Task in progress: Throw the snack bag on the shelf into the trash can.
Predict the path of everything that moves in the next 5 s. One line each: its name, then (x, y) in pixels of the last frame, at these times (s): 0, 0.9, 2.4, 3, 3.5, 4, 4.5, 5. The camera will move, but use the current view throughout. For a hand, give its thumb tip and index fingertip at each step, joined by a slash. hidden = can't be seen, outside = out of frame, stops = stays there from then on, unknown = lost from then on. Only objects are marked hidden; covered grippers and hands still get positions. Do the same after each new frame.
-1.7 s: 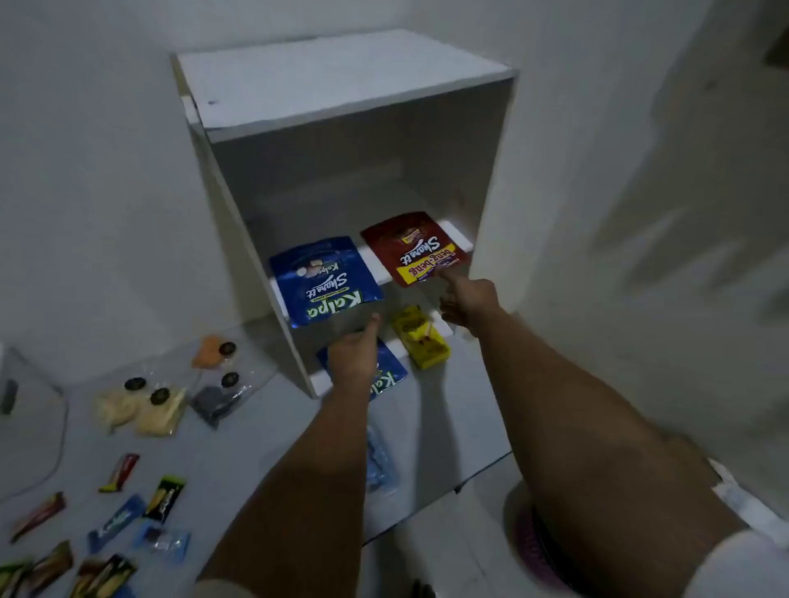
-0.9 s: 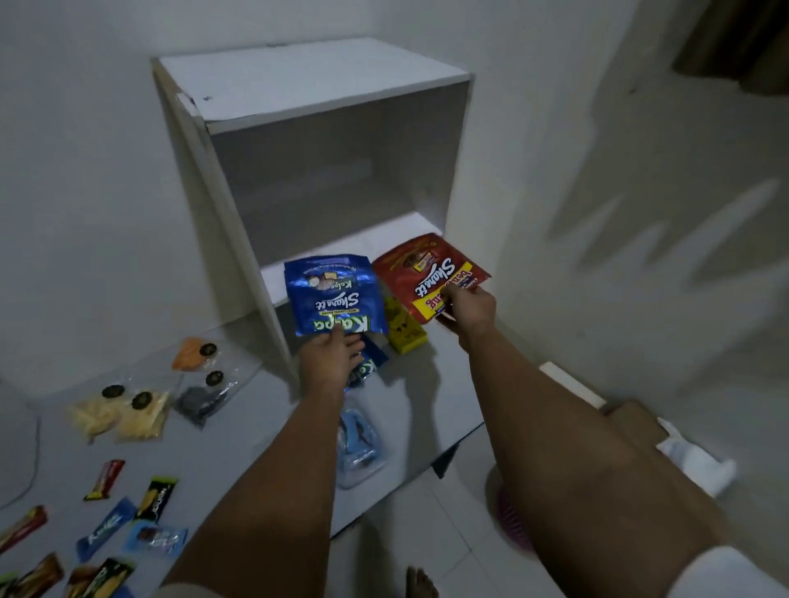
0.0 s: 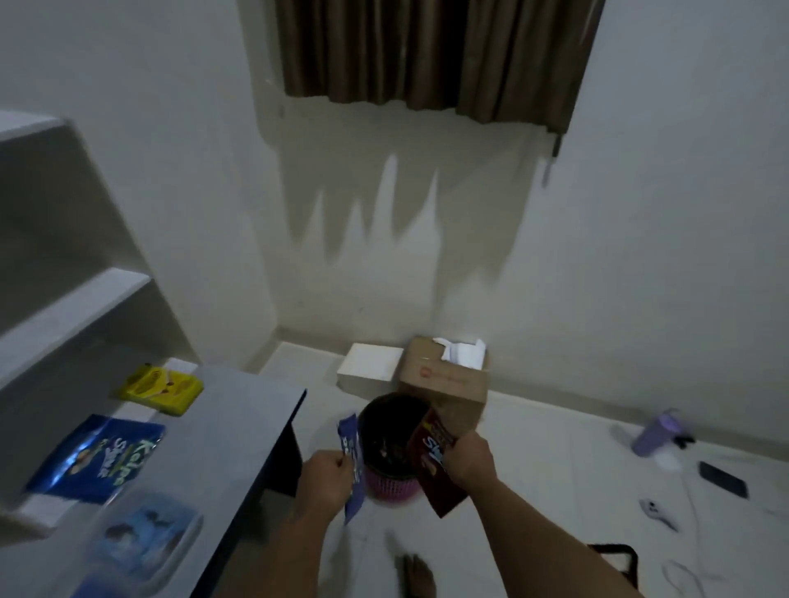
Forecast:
blue Kalpa snack bag: (351, 465) (396, 426) (396, 454) (396, 454) (396, 454) (396, 454) (396, 454) hidden
red Share It snack bag: (434, 460) (420, 417) (411, 457) (411, 457) hidden hidden hidden hidden
blue Kalpa snack bag: (99, 457) (99, 457) (99, 457) (100, 443) (123, 420) (273, 388) (385, 381) (406, 364)
yellow snack box: (162, 388) (162, 388) (162, 388) (147, 388) (188, 380) (345, 375) (446, 380) (425, 365)
left hand: (344, 463)/(340, 483) (409, 376)/(411, 386) (94, 462)/(75, 489) (91, 470)/(83, 493) (119, 437)/(114, 441) (268, 399)/(265, 396) (380, 386)/(377, 386) (396, 370)/(397, 371)
right hand: (446, 451)/(449, 447) (433, 381)/(429, 384) (180, 367)/(204, 360) (149, 395)/(177, 388) (200, 388)/(209, 382) (349, 390)/(356, 390) (449, 390)/(457, 385) (437, 370)/(444, 372)

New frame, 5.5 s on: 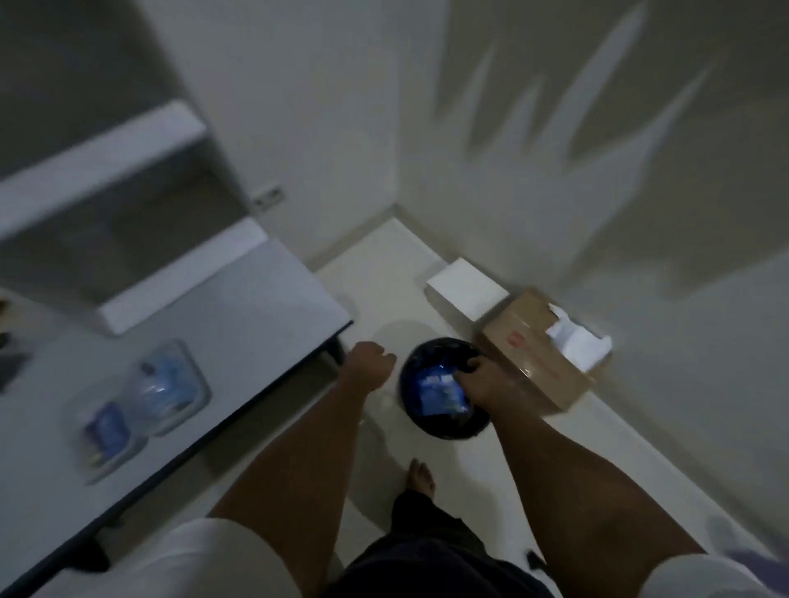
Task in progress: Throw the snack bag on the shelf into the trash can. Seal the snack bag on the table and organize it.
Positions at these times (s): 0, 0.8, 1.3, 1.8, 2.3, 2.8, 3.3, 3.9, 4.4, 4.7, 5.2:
left hand: (392, 357)/(386, 365) outside outside outside outside outside outside outside outside outside outside
right hand: (457, 374)/(462, 378) (47, 478)/(59, 472) outside outside outside outside outside outside outside outside outside

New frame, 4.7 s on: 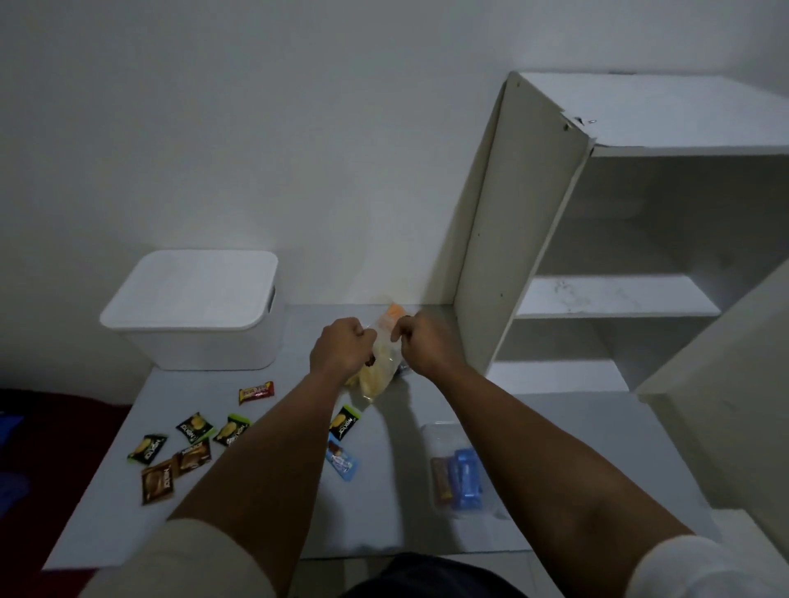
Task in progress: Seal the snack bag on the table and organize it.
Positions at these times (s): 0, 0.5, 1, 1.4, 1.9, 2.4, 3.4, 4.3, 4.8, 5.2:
clear zip bag of yellow snack sticks: (378, 363) (391, 343) (389, 353) (392, 353) (394, 364) (390, 362) (390, 358) (400, 353) (404, 359) (408, 363)
left hand: (367, 336)/(362, 350) (383, 314)/(372, 330) (382, 297)/(386, 308) (384, 296)/(387, 311) (391, 312)/(393, 325) (388, 313)/(389, 326) (397, 313)/(393, 318) (395, 304)/(392, 311) (403, 311)/(401, 321) (409, 319)/(407, 325)
right hand: (410, 337)/(395, 340) (410, 315)/(398, 313) (425, 299)/(415, 300) (414, 305)/(413, 306) (409, 318)/(413, 324) (414, 324)/(420, 321) (421, 317)/(430, 318) (427, 306)/(430, 309) (422, 318)/(424, 321) (421, 323)/(426, 326)

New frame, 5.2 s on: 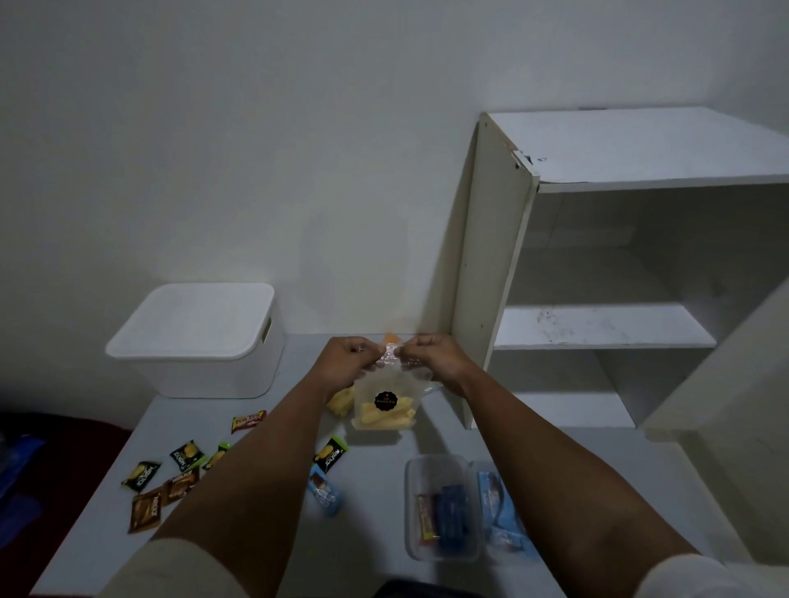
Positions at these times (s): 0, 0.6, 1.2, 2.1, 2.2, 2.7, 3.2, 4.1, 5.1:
clear zip bag of yellow snack sticks: (386, 395) (387, 394) (390, 395) (387, 390) (381, 388) (349, 382) (312, 386) (285, 391) (285, 377)
left hand: (383, 350)/(382, 357) (375, 349)/(382, 356) (388, 361)/(388, 364) (361, 342)/(365, 354) (355, 341)/(357, 356) (345, 331)/(347, 347) (312, 334)/(317, 349) (297, 349)/(297, 351) (290, 333)/(290, 345)
right hand: (396, 355)/(399, 358) (405, 355)/(408, 355) (409, 356)/(412, 359) (412, 341)/(411, 343) (405, 339)/(405, 345) (372, 343)/(378, 349) (336, 354)/(342, 361) (315, 360)/(319, 364) (297, 344)/(300, 343)

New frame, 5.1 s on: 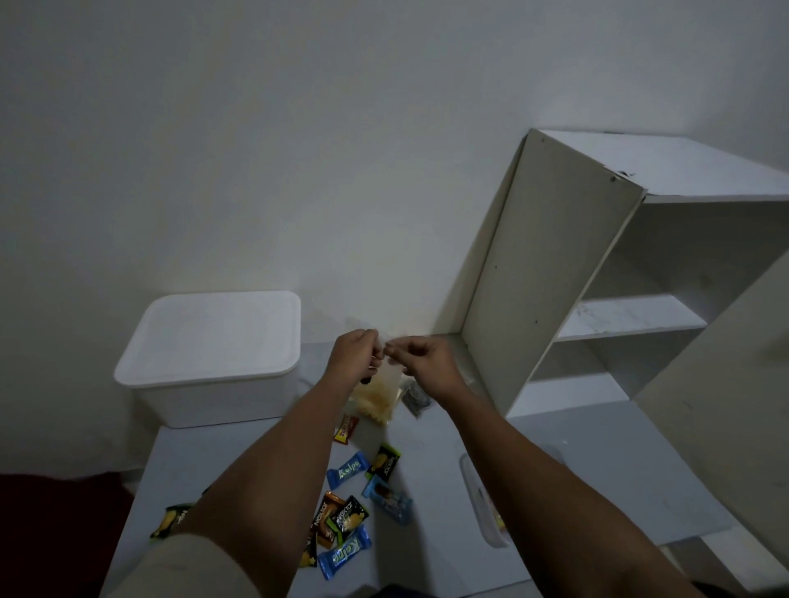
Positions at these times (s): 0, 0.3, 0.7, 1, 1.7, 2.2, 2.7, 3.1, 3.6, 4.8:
clear zip bag of yellow snack sticks: (378, 385) (377, 383) (385, 374) (377, 370) (376, 366) (374, 361) (380, 326) (380, 340) (372, 367) (363, 334)
left hand: (375, 339)/(380, 352) (373, 348)/(381, 356) (382, 345)/(384, 359) (377, 333)/(379, 348) (378, 324)/(377, 342) (372, 325)/(376, 336) (376, 335)/(375, 346) (378, 337)/(370, 352) (382, 330)/(382, 346) (347, 327)/(344, 331)
right hand: (389, 350)/(387, 349) (386, 348)/(385, 354) (392, 343)/(389, 351) (389, 339)/(388, 347) (389, 330)/(387, 334) (386, 333)/(386, 341) (389, 348)/(387, 343) (389, 356)/(383, 353) (396, 327)/(389, 335) (376, 333)/(372, 335)

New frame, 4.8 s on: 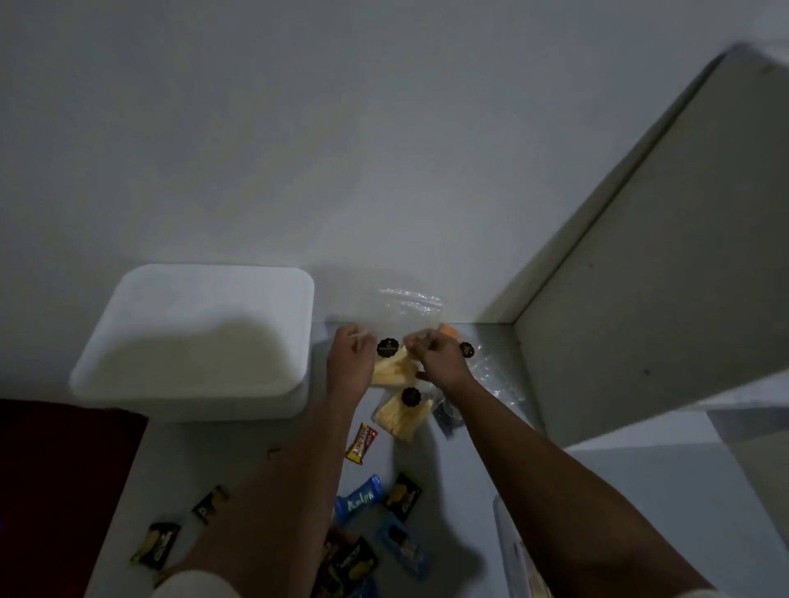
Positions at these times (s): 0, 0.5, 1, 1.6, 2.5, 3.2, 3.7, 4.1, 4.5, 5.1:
clear zip bag of yellow snack sticks: (393, 346) (339, 318) stops
clear zip bag of yellow snack sticks: (406, 409) (406, 409) (409, 403) (434, 389) (408, 447) (402, 454) (416, 457) (425, 465) (415, 468) (416, 460)
left hand: (372, 334)/(369, 336) (346, 328)/(326, 325) (403, 403)/(382, 386) (421, 362)/(419, 381) (405, 418)/(393, 440) (405, 390)/(411, 403) (414, 388)/(418, 406) (427, 401)/(433, 416) (430, 402)/(429, 406) (429, 394)/(429, 407)
right hand: (410, 343)/(405, 345) (352, 322)/(359, 323) (426, 367)/(433, 363) (430, 374)/(439, 375) (449, 409)/(452, 419) (447, 402)/(443, 401) (443, 413)/(445, 415) (446, 416)/(448, 422) (448, 421)/(457, 430) (453, 411)/(453, 418)

